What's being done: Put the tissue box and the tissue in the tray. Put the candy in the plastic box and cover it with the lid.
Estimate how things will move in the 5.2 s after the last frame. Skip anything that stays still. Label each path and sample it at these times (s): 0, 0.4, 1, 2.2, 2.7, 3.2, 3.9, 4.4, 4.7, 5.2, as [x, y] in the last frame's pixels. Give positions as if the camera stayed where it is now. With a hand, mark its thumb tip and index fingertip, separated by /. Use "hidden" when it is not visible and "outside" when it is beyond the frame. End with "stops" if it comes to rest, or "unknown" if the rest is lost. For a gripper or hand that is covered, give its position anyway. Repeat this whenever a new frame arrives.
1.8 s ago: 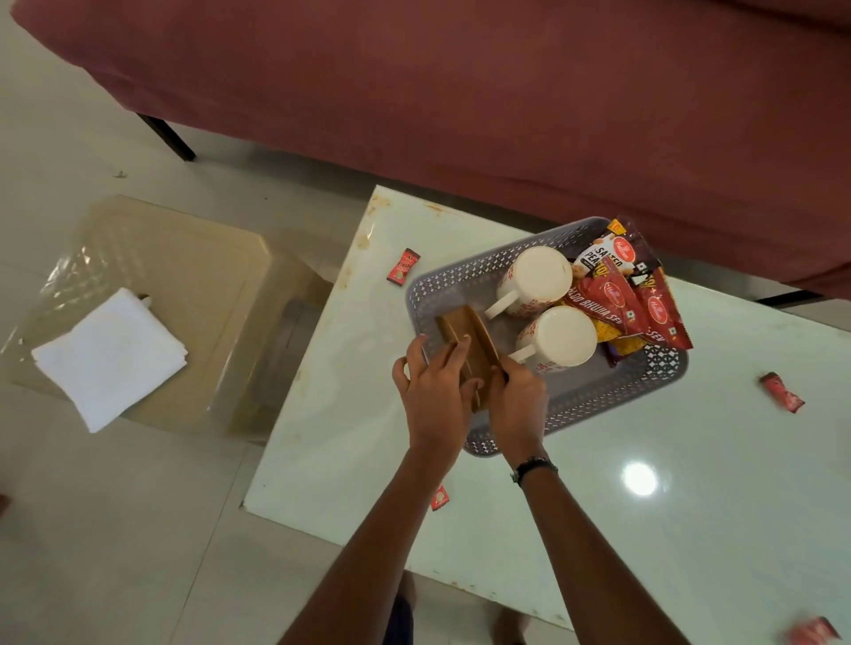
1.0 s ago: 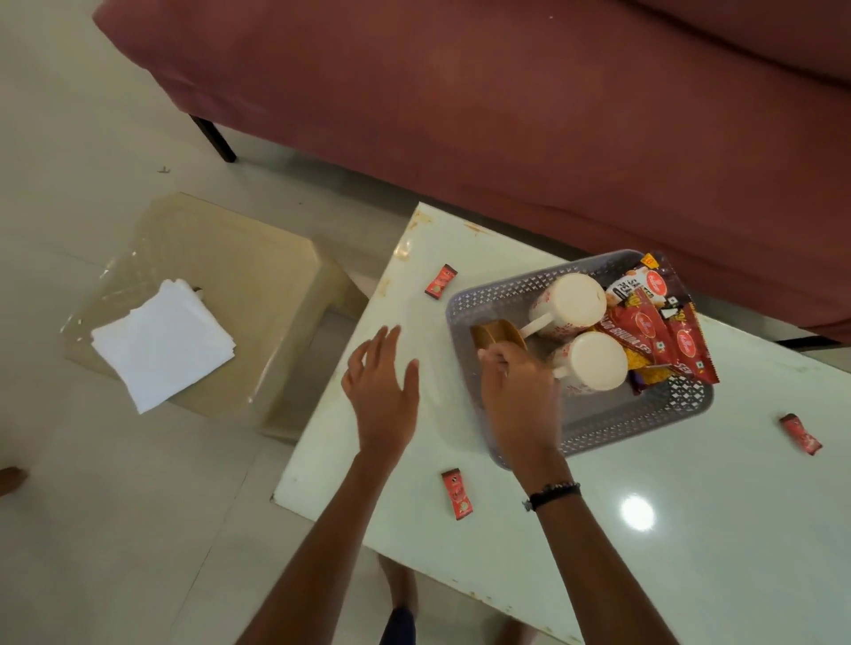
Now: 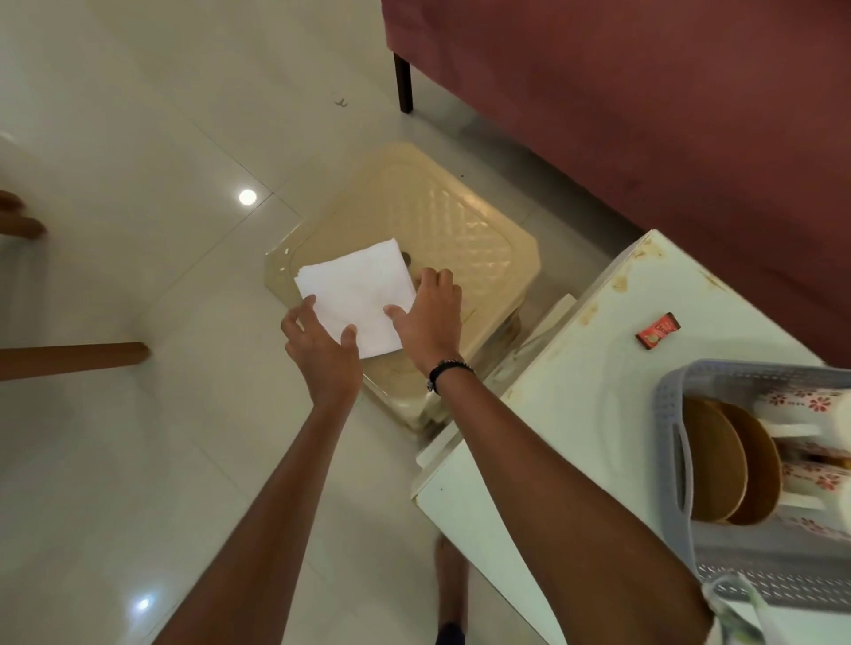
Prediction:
brown wooden tissue holder: [729, 460] [729, 460] [729, 460] [729, 460] [729, 460] [729, 460] [736, 468] [845, 591] outside outside
stack of white tissues: [356, 298] [362, 303] [645, 427] [758, 460] [756, 469] [758, 477] [738, 469] outside outside outside
gray plastic tray: [778, 485] [778, 485] [778, 485] [778, 485] [778, 485] [778, 485] [791, 485] outside outside outside
left hand: [350, 329]/[314, 299] [361, 337]/[315, 300] [649, 429]/[626, 408] [761, 470]/[759, 466] [777, 453]/[752, 456] [708, 456]/[673, 441] [694, 421]/[718, 464] [823, 506]/[831, 560] [839, 618]/outside [846, 588]/outside
right hand: [388, 306]/[418, 281] [396, 319]/[400, 322] [673, 437]/[680, 421] [769, 480]/[777, 498] [762, 496]/[776, 510] outside outside outside outside outside

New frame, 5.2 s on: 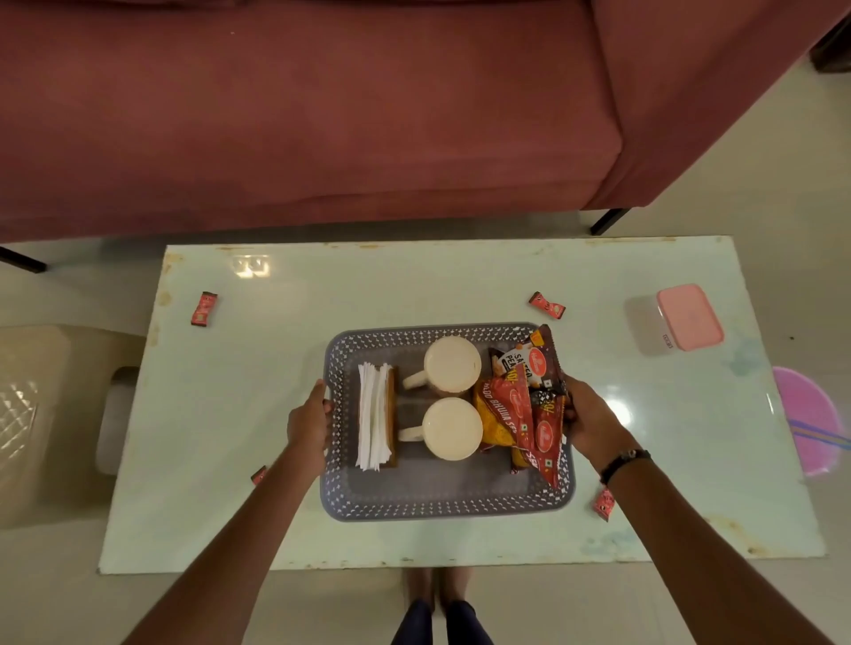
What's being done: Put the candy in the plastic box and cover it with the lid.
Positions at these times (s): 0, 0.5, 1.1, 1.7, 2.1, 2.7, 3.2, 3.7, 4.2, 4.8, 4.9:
brown wooden tissue holder: [388, 416] [387, 401] stops
gray plastic tray: [448, 422] [442, 405] stops
clear plastic box: [665, 323] [665, 323] [665, 323] [665, 323] [665, 323] [671, 317] [693, 376] [685, 380] [671, 380] [649, 377] [648, 377]
pink plastic lid: [690, 317] [690, 317] [690, 317] [690, 317] [690, 317] [677, 309] [702, 358] [721, 375] [724, 385] [714, 387] [715, 388]
left hand: [326, 381]/[331, 410] [323, 367]/[327, 398] [324, 366]/[336, 393] [350, 378]/[346, 367] [536, 343]/[536, 335] [691, 339]/[677, 318] [705, 352]/[683, 353] [681, 363]/[674, 364] [689, 367]/[666, 369] [643, 374]/[619, 368] [631, 383]/[616, 377]
right hand: [553, 372]/[548, 386] [545, 361]/[530, 369] [543, 353]/[525, 370] [592, 376]/[589, 377] [667, 344]/[662, 343] [667, 333]/[705, 298] [703, 367]/[718, 340] [744, 379]/[725, 354] [754, 387]/[726, 373] [759, 394]/[748, 387] [761, 405]/[759, 401]

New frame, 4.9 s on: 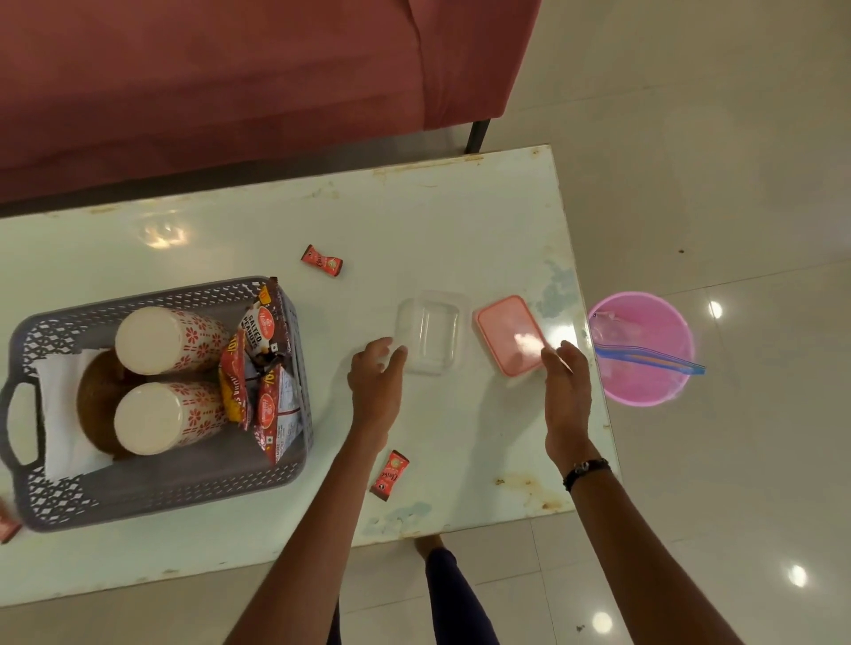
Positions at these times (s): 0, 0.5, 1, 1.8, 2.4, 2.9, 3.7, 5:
red wrapped candy: [5, 527] [5, 527] [5, 527] [5, 527] [5, 527] [5, 527] outside outside
red wrapped candy: [322, 261] [322, 261] [318, 258] [437, 387] [450, 328] [437, 320] stops
red wrapped candy: [390, 475] [375, 468] [317, 359] [394, 353] [436, 343] stops
left hand: [401, 346]/[396, 339] [387, 464]/[380, 460] [299, 357]/[313, 365] [394, 352]/[386, 336] [392, 371]/[392, 347] [288, 375]/[288, 355] outside outside
right hand: [547, 353]/[556, 345] [420, 443]/[424, 422] [331, 288]/[312, 258] [418, 385]/[415, 383] [443, 343]/[446, 325] [321, 373]/[332, 339] outside [3, 465]/outside

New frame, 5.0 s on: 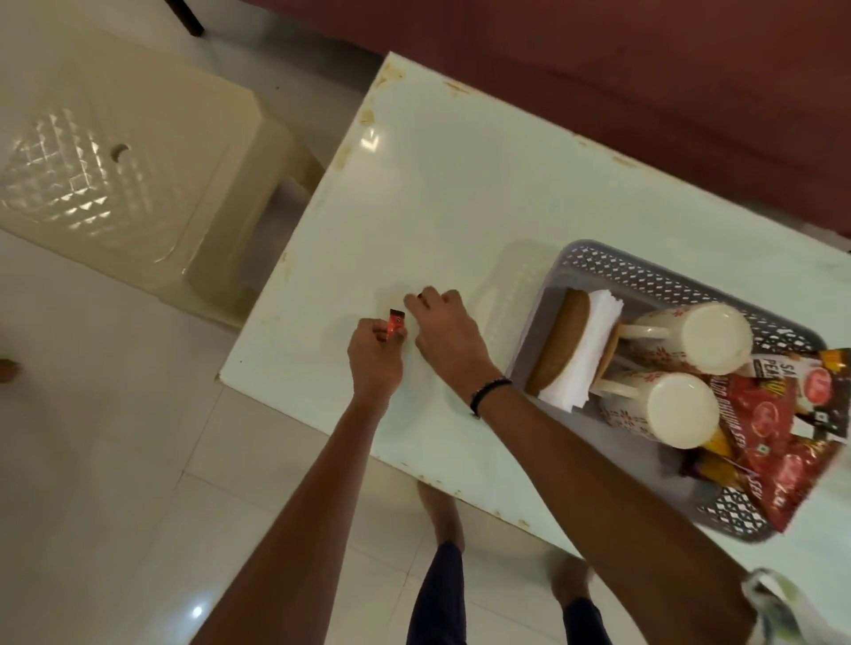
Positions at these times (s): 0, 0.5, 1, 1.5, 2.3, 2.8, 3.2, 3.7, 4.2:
clear plastic box: outside outside outside outside outside outside outside outside [841, 481]
red wrapped candy: [420, 299] [697, 366] outside outside hidden hidden hidden hidden hidden
red wrapped candy: [395, 323] [663, 353] outside outside hidden hidden hidden hidden hidden
left hand: [399, 326]/[395, 329] [682, 365]/[669, 366] outside outside outside outside outside outside [832, 531]/outside
right hand: [435, 337]/[416, 314] [712, 381]/[720, 384] outside outside outside outside outside outside outside

